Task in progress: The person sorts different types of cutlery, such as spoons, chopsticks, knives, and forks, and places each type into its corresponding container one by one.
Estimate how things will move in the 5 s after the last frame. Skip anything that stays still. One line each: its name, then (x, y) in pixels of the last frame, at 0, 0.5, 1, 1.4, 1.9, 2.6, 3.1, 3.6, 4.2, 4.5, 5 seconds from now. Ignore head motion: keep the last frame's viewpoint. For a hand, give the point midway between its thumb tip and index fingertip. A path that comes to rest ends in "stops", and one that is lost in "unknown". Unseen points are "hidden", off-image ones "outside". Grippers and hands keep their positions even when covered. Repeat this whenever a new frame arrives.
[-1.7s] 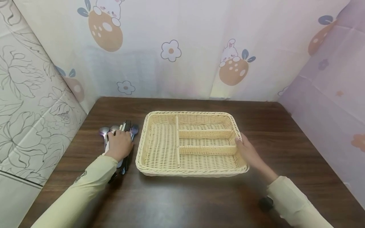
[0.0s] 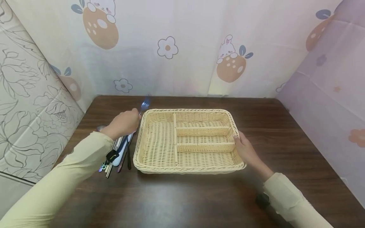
blue metal fork: (136, 124) (154, 130) (156, 137) (158, 140) (158, 141) stops
black metal fork: (128, 147) (128, 147) (128, 147) (128, 147) (128, 147) (128, 147) (128, 147) (123, 141) (147, 130) (159, 139) (162, 142)
left hand: (143, 117) (162, 126) (164, 135) (167, 136) (166, 135) (135, 131) (129, 143) (126, 141) (152, 129) (163, 140) (167, 145)

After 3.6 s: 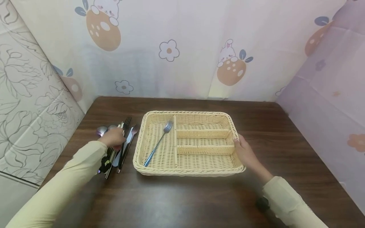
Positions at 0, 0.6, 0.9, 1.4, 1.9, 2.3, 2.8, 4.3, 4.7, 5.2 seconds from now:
black metal fork: (124, 142) (148, 131) (160, 140) (162, 144) stops
purple metal fork: (127, 148) (127, 148) (127, 148) (127, 148) (127, 148) (127, 148) (127, 148) (153, 135) (156, 141) (156, 141)
left hand: (126, 142) (153, 131) (163, 142) (167, 147) (167, 142) (138, 131) (133, 141) (156, 131) (159, 139) (161, 140)

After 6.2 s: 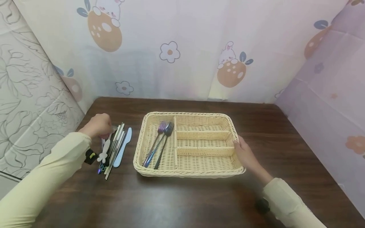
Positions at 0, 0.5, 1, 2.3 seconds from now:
small silver spoon: (103, 141) (103, 141) hidden (173, 106)
left hand: (115, 131) (106, 140) unknown

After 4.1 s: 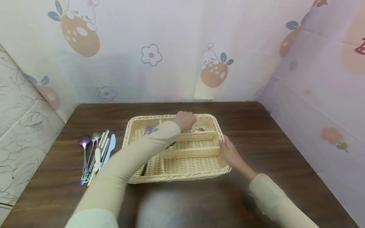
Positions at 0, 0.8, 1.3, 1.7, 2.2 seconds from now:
spoon with white bunny handle: (98, 153) (98, 153) (97, 151) (97, 144) (124, 114)
left hand: (195, 126) (98, 146) (102, 150) (101, 141) (127, 115)

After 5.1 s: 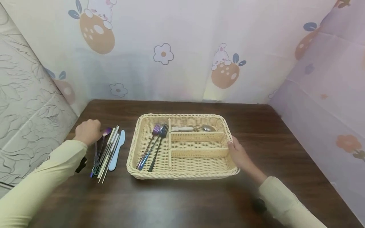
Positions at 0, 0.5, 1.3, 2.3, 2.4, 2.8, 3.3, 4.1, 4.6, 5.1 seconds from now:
purple spoon with ornate handle: (96, 153) (95, 153) (83, 141) (168, 114) (178, 115) (192, 122) (196, 128) stops
left hand: (103, 132) (99, 143) (89, 134) (181, 113) (190, 114) (204, 121) (210, 126) (182, 118) (109, 138) (103, 146)

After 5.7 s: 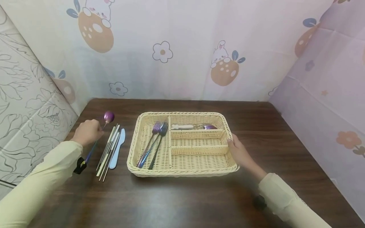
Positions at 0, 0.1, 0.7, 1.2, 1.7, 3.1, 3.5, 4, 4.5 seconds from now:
long purple-blue spoon: (98, 139) (101, 132) (152, 115) (187, 114) (193, 122) (195, 125) stops
left hand: (104, 135) (110, 130) (161, 116) (196, 115) (203, 121) (152, 112) (112, 136) (122, 149) (125, 148)

